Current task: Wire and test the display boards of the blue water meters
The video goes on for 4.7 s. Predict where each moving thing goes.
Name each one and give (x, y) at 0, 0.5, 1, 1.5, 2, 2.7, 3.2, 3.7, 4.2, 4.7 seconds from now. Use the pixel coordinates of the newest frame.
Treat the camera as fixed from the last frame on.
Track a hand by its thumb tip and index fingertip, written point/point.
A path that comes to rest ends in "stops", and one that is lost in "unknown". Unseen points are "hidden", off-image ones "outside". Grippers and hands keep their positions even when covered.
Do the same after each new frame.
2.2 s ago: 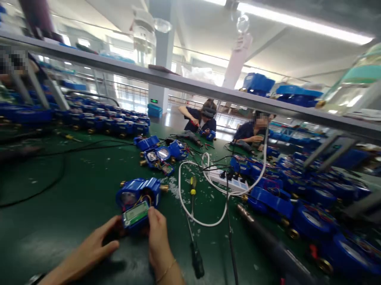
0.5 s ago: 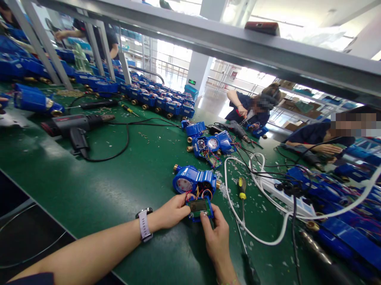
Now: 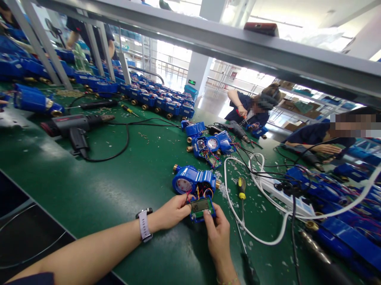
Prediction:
left hand: (195, 207)/(196, 209) (195, 212)/(196, 209) (197, 201)/(198, 211) (196, 199)/(200, 210) (196, 197)/(197, 208) (194, 194)/(196, 206) (195, 196)/(190, 215) (193, 195)/(183, 210) (190, 195)/(185, 203) (191, 195)/(187, 203)

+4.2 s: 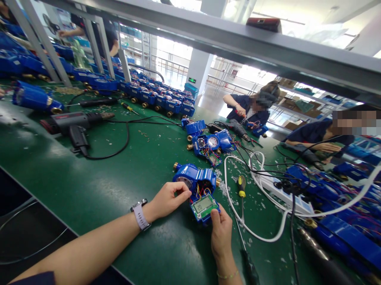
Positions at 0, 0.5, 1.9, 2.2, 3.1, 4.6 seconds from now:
left hand: (191, 192)/(186, 200) (191, 192)/(187, 200) (195, 205)/(197, 194) (197, 214)/(203, 193) (193, 216)/(201, 194) (193, 204)/(199, 200)
right hand: (210, 207)/(204, 204) (209, 207)/(203, 203) (213, 203)/(204, 210) (216, 201)/(206, 209) stops

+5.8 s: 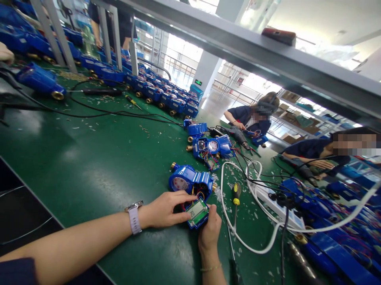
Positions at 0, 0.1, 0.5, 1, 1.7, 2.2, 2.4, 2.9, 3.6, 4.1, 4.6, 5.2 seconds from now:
left hand: (191, 216)/(199, 198) (191, 217)/(199, 198) (191, 220)/(198, 199) (191, 230)/(200, 199) (191, 222)/(201, 199) (189, 218)/(199, 199) stops

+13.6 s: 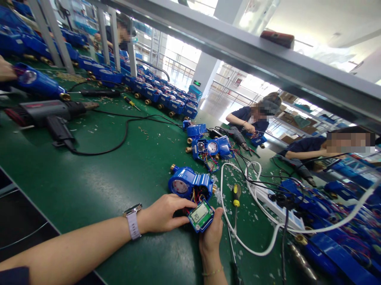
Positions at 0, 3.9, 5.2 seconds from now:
gray and black heat gun: (310, 272) hidden outside
left hand: (188, 221)/(196, 208) (184, 216)/(188, 218) (184, 214)/(183, 215)

